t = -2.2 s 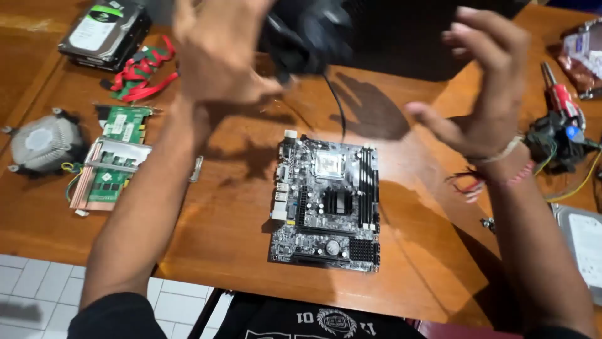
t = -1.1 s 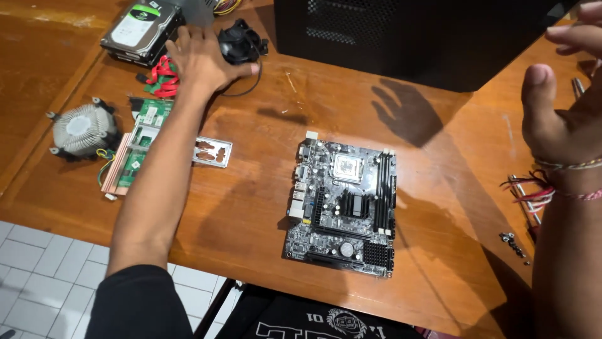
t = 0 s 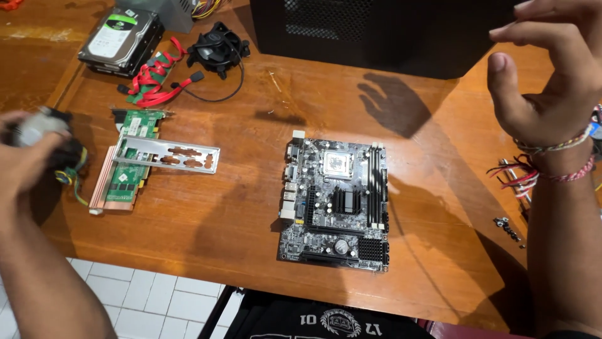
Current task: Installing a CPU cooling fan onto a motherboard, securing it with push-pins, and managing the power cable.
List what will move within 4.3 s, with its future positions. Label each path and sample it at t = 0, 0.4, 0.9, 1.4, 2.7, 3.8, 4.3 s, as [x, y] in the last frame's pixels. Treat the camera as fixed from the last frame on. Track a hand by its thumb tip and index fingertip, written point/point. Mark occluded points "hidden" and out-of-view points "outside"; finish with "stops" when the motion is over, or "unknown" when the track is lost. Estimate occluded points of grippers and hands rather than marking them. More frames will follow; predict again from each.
CPU cooler with pale label: [45, 139] [17, 74] [220, 69] [347, 98] [358, 115] [347, 115] [344, 114]
left hand: [61, 132]/[30, 115] outside/[36, 40] [179, 48]/[255, 35] [317, 79]/[359, 82] [343, 162]/[385, 57] [317, 121]/[375, 81] [313, 112]/[381, 89]
right hand: [500, 44]/[500, 32] [464, 54]/[463, 46] [389, 106]/[396, 79] [330, 145]/[374, 57] [354, 154]/[386, 78] [383, 152]/[386, 101] [380, 141]/[387, 99]

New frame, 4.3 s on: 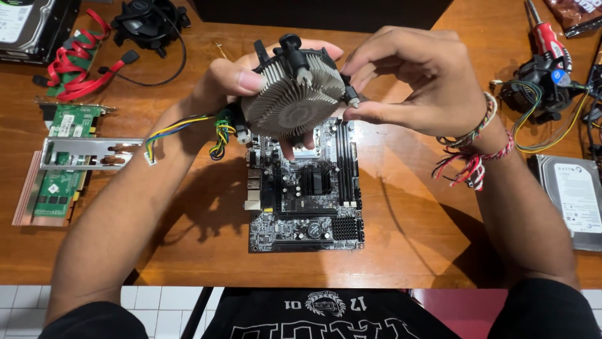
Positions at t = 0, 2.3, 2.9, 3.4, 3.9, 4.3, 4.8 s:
CPU cooler with blue label: [539, 89] [576, 38] [489, 53] [385, 73] [318, 83] [327, 56] outside
right hand: [343, 118]/[345, 68] outside [581, 74]/[408, 4] [432, 101]/[341, 37] [305, 142]/[312, 36] [303, 105]/[341, 7] [351, 29]/[362, 22]

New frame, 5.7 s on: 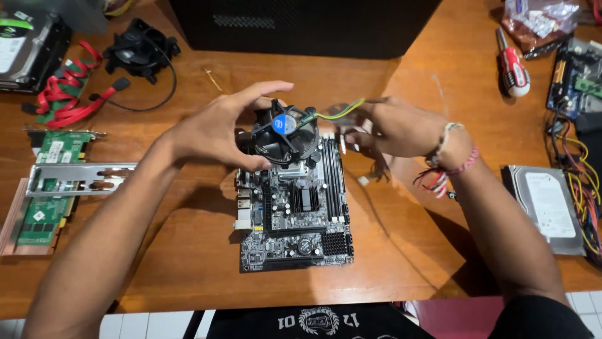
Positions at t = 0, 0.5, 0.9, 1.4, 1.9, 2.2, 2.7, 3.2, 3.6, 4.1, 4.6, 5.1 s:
CPU cooler with blue label: [284, 134] [286, 151] [287, 155] [288, 156] [291, 158] stops
left hand: [267, 168]/[291, 90] [268, 184]/[291, 116] [294, 189]/[300, 129] [288, 185]/[303, 125] [292, 187]/[304, 126] [289, 186]/[306, 126] [288, 185]/[307, 126] [288, 179]/[305, 126] [288, 179]/[311, 128] [289, 187]/[310, 126] [293, 190]/[314, 129] [293, 191]/[311, 129]
right hand: [346, 141]/[343, 124] [324, 145]/[325, 136] [325, 140]/[328, 138] [330, 138]/[329, 133] [330, 138]/[337, 139] [333, 137]/[334, 135] [334, 138]/[335, 136] [334, 140]/[332, 135] [332, 141]/[333, 136] stops

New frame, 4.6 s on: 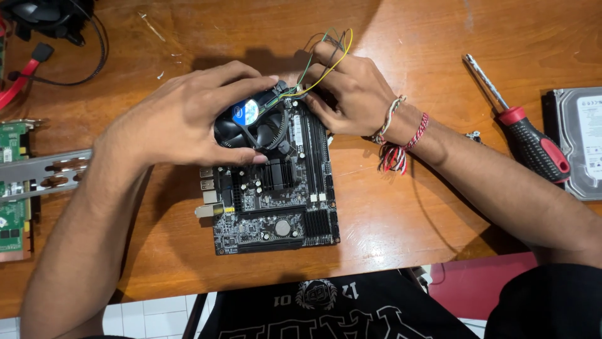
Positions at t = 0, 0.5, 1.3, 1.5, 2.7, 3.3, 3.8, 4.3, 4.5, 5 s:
CPU cooler with blue label: [253, 119] [254, 118] [259, 123] [253, 125] [259, 119] [265, 126] stops
left hand: [260, 164]/[276, 79] [261, 165]/[273, 79] [267, 173]/[270, 87] [257, 173]/[264, 94] [280, 149]/[271, 81] [289, 158]/[300, 83] [291, 157]/[294, 92] [293, 154]/[300, 93] [290, 156]/[300, 93] [295, 156]/[298, 91]

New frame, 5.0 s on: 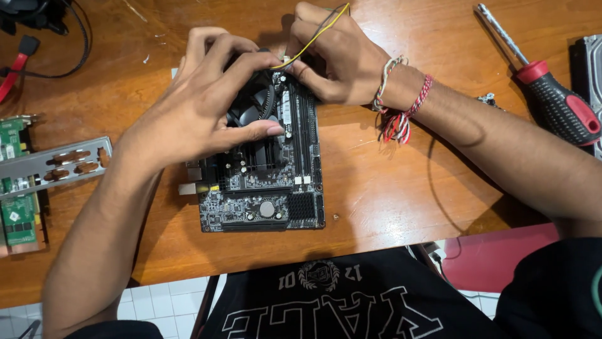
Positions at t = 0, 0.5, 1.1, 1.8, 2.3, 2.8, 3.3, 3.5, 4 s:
CPU cooler with blue label: [247, 99] [249, 96] [238, 83] [191, 62] [223, 25] [169, 23] [216, 83] [226, 91] [230, 92]
black and white motherboard: [257, 147] [258, 146] [254, 148] [238, 158] [238, 158] [238, 158] [238, 158] [238, 158] [255, 150]
left hand: [281, 133]/[278, 61] [284, 133]/[278, 62] [269, 114]/[268, 40] [146, 0]/outside [286, 82]/outside [224, 54]/outside [244, 137]/[226, 20] [252, 150]/[247, 33] [258, 151]/[239, 45]
right hand: [286, 61]/[297, 59] [285, 62]/[296, 60] [279, 61]/[281, 48] [221, 128]/outside [310, 78]/outside [309, 86]/[344, 89] outside [310, 13]/outside [277, 66]/[276, 45]

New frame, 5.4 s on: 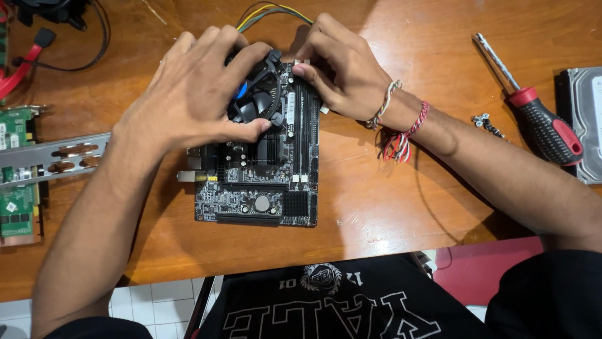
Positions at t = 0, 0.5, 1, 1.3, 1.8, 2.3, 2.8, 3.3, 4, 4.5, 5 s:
CPU cooler with blue label: [250, 92] [248, 91] [247, 89] [248, 91] [252, 99] [244, 93] [250, 99] [248, 99] [252, 102] [257, 103] [257, 108]
black and white motherboard: [256, 143] [257, 142] [255, 144] [255, 146] [251, 151] [257, 150] [266, 154] [268, 154] [273, 159] stops
left hand: [270, 129]/[263, 50] [270, 126]/[262, 45] [265, 125]/[264, 47] [266, 127]/[264, 51] [269, 133]/[272, 50] [268, 95]/outside [252, 102]/[230, 55] [253, 93]/[229, 45] [256, 122]/[234, 51] [272, 146]/[274, 60] [267, 149]/[275, 58]
right hand: [295, 66]/[304, 64] [296, 63]/[303, 62] [294, 66]/[301, 59] [295, 67]/[302, 62] [294, 68]/[304, 63] [298, 60]/[297, 57] [294, 62]/[283, 55] [291, 60]/[286, 66] [297, 71]/[292, 61] [302, 75]/[283, 54] [316, 41]/[323, 37]

